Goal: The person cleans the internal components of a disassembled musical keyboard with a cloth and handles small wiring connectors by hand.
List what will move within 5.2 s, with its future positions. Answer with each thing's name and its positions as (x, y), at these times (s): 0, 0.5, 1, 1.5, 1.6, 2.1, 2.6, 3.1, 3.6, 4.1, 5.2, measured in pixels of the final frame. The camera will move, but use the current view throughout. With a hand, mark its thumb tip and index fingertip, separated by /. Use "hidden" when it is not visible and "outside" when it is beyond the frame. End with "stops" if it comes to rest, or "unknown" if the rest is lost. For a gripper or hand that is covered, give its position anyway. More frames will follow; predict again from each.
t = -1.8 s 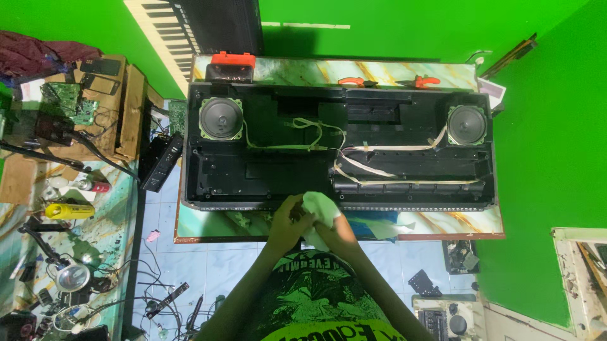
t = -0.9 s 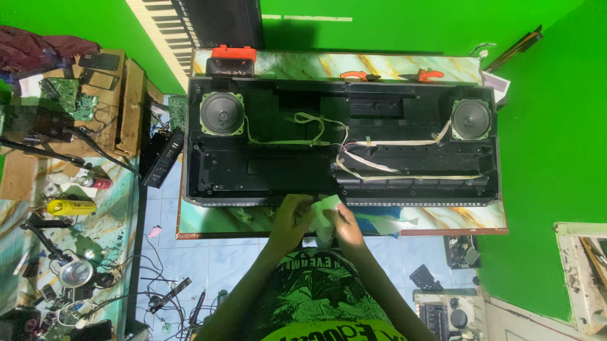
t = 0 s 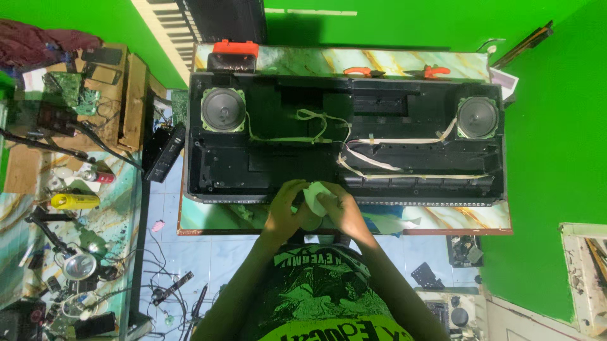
white cleaning cloth: (316, 197) (319, 205) (314, 212) (313, 210) (312, 210) (312, 215) (309, 214) (315, 209) (316, 208) (312, 207) (321, 200)
left hand: (310, 202)/(306, 184) (299, 208)/(297, 194) (308, 219)/(307, 199) (307, 212)/(302, 201) (304, 212)/(302, 201) (299, 213)/(298, 205) (297, 215)/(298, 207) (307, 217)/(304, 200) (304, 210)/(303, 196) (315, 217)/(304, 201) (307, 208)/(305, 198)
right hand: (321, 196)/(318, 185) (320, 200)/(316, 191) (317, 215)/(315, 202) (314, 216)/(308, 204) (314, 217)/(313, 200) (309, 219)/(311, 210) (307, 219)/(308, 210) (316, 211)/(317, 202) (314, 211)/(316, 198) (318, 214)/(315, 211) (322, 206)/(317, 199)

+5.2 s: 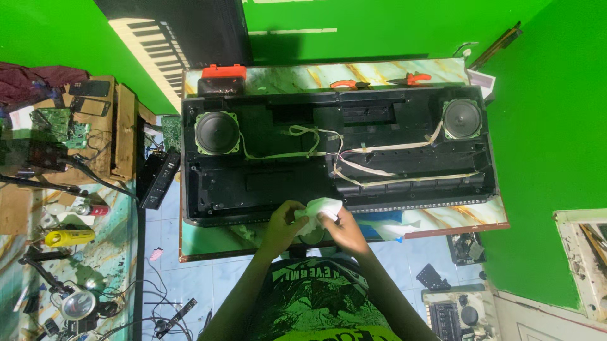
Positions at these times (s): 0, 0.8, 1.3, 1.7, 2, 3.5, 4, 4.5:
white cleaning cloth: (320, 210) (326, 216) (341, 212) (339, 189) (335, 171) (320, 145) (325, 147) (325, 149)
left hand: (307, 219)/(304, 209) (311, 219)/(310, 209) (329, 221)/(325, 208) (326, 195)/(323, 182) (313, 173)/(311, 162) (305, 155)/(303, 146) stops
right hand: (321, 216)/(316, 210) (321, 229)/(319, 216) (334, 224)/(333, 207) (336, 199)/(338, 182) (335, 179)/(337, 172) (321, 156)/(323, 140) (328, 158)/(328, 146) (328, 162)/(324, 152)

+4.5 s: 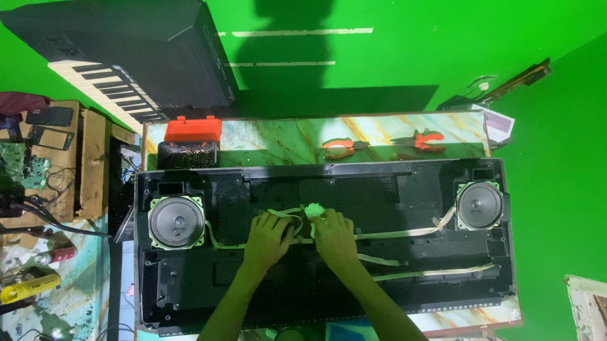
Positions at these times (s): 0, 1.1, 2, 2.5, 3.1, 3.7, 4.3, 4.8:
white cleaning cloth: (314, 214) (308, 221) (312, 216) (314, 216) (309, 223) (302, 223) (296, 222) (295, 219)
right hand: (316, 230)/(313, 218) (311, 235)/(310, 222) (311, 231)/(311, 218) (316, 230)/(313, 218) (311, 234)/(308, 220) (306, 237)/(301, 224) (300, 236)/(298, 223) (295, 233)/(293, 218)

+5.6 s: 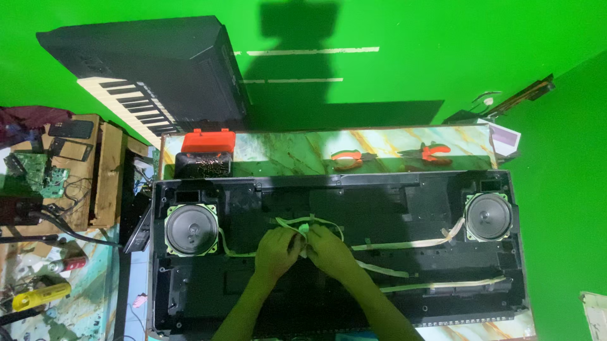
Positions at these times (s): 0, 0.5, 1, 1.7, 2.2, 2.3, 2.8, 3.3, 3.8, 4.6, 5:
white cleaning cloth: (303, 232) (296, 236) (295, 230) (293, 223) (320, 224) (318, 224) (319, 226) (310, 224) (320, 226) (318, 226) (327, 225)
left hand: (300, 237)/(297, 233) (290, 239)/(289, 232) (290, 236)/(286, 231) (286, 234)/(284, 227) (303, 245)/(295, 228) (305, 247)/(300, 232) (304, 239)/(303, 230) stops
right hand: (308, 249)/(308, 240) (302, 250)/(300, 241) (295, 250)/(295, 237) (295, 241)/(292, 228) (320, 237)/(319, 229) (318, 236)/(317, 229) (322, 242)/(320, 233) (307, 243)/(308, 229) (323, 240)/(321, 233) (319, 240)/(318, 233) (335, 254)/(329, 237)

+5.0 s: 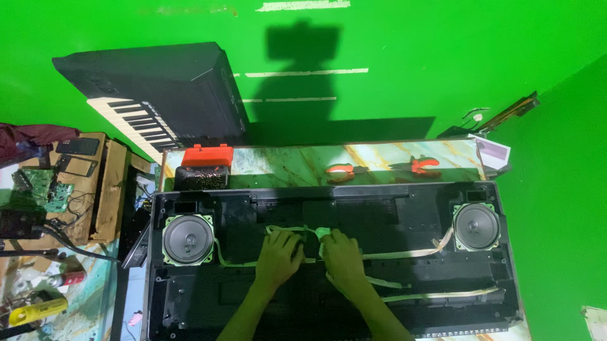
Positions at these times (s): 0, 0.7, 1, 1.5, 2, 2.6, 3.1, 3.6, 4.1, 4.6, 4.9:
white cleaning cloth: (322, 235) (321, 232) (309, 241) (310, 219) (330, 209) (327, 202) (302, 203) (321, 201) (320, 201) (305, 202) (321, 200)
looped white ribbon cable: (293, 228) (295, 226) (298, 229) (309, 232) (320, 235) stops
left hand: (301, 247)/(298, 238) (302, 245)/(300, 236) (303, 245)/(301, 234) (303, 224)/(300, 214) (304, 224)/(301, 214) (302, 224)/(300, 207) (301, 222)/(297, 205) (303, 218)/(300, 202) stops
right hand: (330, 264)/(324, 247) (327, 251)/(322, 240) (311, 259)/(309, 248) (311, 231)/(309, 224) (331, 224)/(330, 214) (330, 213)/(331, 208) (305, 220)/(302, 210) (324, 215)/(321, 204) (323, 216)/(318, 203) (307, 218)/(302, 206) (327, 216)/(321, 203)

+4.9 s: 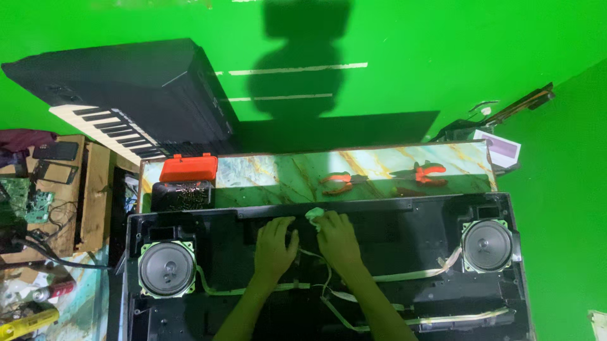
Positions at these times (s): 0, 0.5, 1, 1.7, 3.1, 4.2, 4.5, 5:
white cleaning cloth: (315, 216) (305, 218) (309, 219) (325, 225) (308, 242) (311, 245) (314, 255) (313, 254)
looped white ribbon cable: (311, 254) (304, 251) (307, 253) (312, 257) (291, 242) (288, 244) stops
left hand: (295, 233)/(292, 218) (295, 235)/(294, 223) (297, 237)/(292, 223) (298, 239)/(293, 224) (302, 263)/(299, 245) (304, 269)/(301, 246) stops
right hand: (321, 233)/(315, 220) (311, 240)/(305, 224) (315, 237)/(308, 225) (329, 241)/(323, 230) (309, 257)/(307, 250) (309, 267)/(307, 249) (316, 276)/(314, 259) (312, 272)/(309, 259)

